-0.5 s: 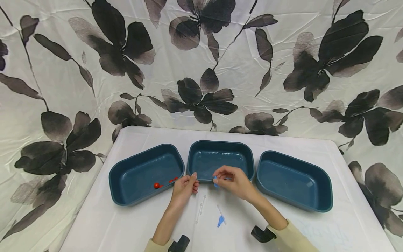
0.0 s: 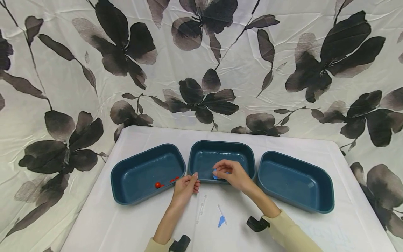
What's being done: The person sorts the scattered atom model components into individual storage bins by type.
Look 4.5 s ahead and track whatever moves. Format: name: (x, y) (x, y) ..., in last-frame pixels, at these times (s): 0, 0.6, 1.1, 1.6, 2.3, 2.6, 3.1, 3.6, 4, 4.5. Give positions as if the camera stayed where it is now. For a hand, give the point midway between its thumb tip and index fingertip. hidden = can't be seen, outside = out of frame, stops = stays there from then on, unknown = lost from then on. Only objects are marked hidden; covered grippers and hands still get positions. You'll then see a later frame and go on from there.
right hand: (207, 170) (207, 166) (204, 167) (205, 167) (214, 164) (215, 166) (215, 174) (211, 188) (210, 200) (209, 215)

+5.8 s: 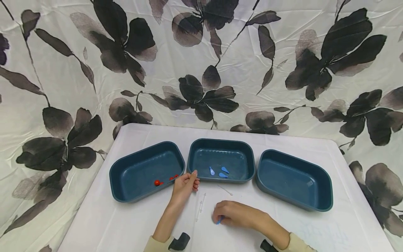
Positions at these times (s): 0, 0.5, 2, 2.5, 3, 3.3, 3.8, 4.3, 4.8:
blue teardrop model piece: (220, 219) (218, 213) (226, 174) (228, 167) stops
right hand: (212, 221) (211, 213) (219, 172) (222, 164) (223, 159) (222, 159) (223, 160) (223, 159) (225, 158)

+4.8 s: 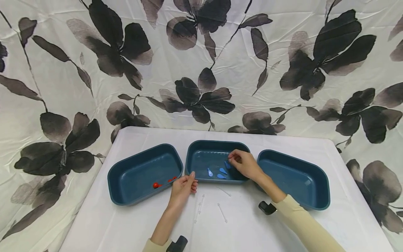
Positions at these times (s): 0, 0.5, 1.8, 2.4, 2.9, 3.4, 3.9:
left hand: (190, 175) (191, 178) (190, 196) (193, 206) (194, 211) (192, 211) (190, 208)
right hand: (223, 159) (229, 157) (266, 156) (284, 160) (298, 162) (309, 163) (313, 166)

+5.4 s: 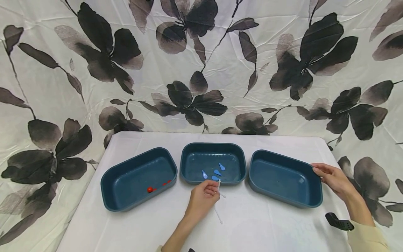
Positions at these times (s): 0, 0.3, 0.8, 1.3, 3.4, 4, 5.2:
thin white connector stick: (219, 188) (225, 184) (235, 179) (246, 173) hidden hidden (260, 178)
left hand: (213, 188) (219, 184) (229, 179) (239, 172) unknown

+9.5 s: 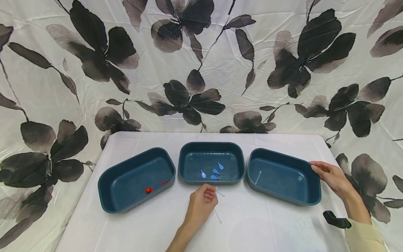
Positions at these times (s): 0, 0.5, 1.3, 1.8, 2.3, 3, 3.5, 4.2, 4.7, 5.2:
thin white connector stick: (215, 194) (225, 187) (240, 176) (249, 173) (257, 170) (267, 170) (271, 170) hidden hidden hidden
left hand: (210, 193) (219, 186) (234, 174) (243, 170) (250, 167) (259, 169) (263, 172) (263, 177) (263, 174) (264, 173)

